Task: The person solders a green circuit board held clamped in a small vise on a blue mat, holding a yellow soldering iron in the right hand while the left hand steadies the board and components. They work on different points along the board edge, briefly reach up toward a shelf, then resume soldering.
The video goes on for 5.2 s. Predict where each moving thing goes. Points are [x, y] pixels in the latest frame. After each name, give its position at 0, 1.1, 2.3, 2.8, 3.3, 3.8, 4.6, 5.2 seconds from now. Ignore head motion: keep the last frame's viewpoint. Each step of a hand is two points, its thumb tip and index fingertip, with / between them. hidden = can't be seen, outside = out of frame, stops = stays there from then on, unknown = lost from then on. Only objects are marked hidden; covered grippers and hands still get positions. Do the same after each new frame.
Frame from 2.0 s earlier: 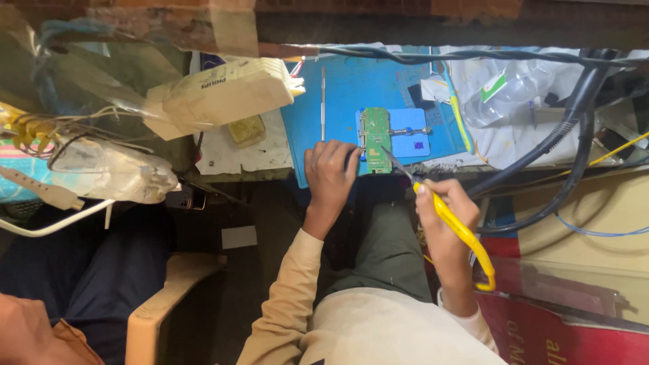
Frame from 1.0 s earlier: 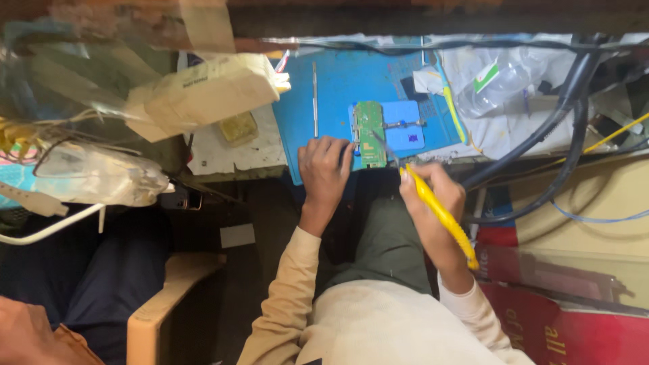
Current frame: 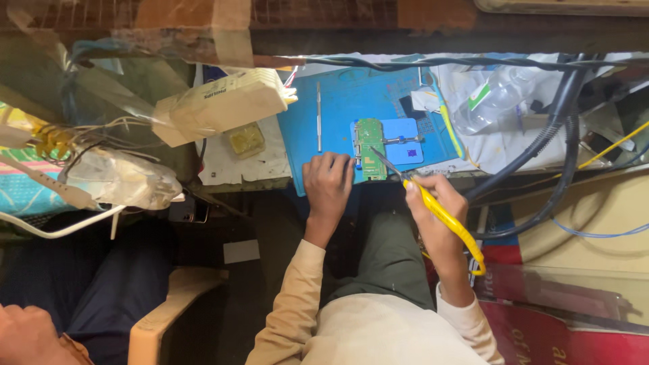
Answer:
yellow soldering iron: [426, 199] [413, 212] [414, 205] [423, 204] [423, 208] [420, 207] [409, 207] [402, 217]
left hand: [353, 162]/[348, 160] [351, 165]/[346, 161] [353, 162]/[347, 161] [352, 163]/[346, 163] [354, 161]/[347, 162] [353, 162]/[346, 162] [337, 228]/[336, 225] [399, 229]/[404, 223]
right hand: [408, 185]/[412, 183] [398, 202]/[405, 194] [399, 194]/[404, 192] [403, 195]/[408, 194] [401, 194]/[404, 192] [402, 195]/[405, 193] [395, 202]/[402, 190] [398, 234]/[409, 205]

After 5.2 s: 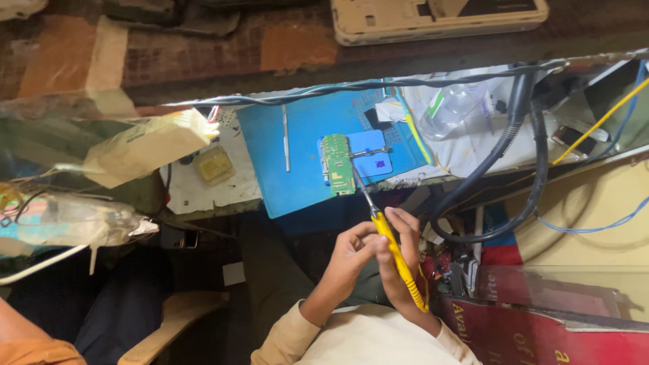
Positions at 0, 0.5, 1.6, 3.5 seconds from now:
yellow soldering iron: [383, 227] [379, 219] [478, 195] hidden
left hand: [382, 239]/[388, 232] [385, 237]/[387, 228] [475, 212]/[477, 202] [293, 261]/[289, 254]
right hand: [379, 245]/[389, 215] [547, 219]/[548, 181] [493, 234]/[494, 224] unknown

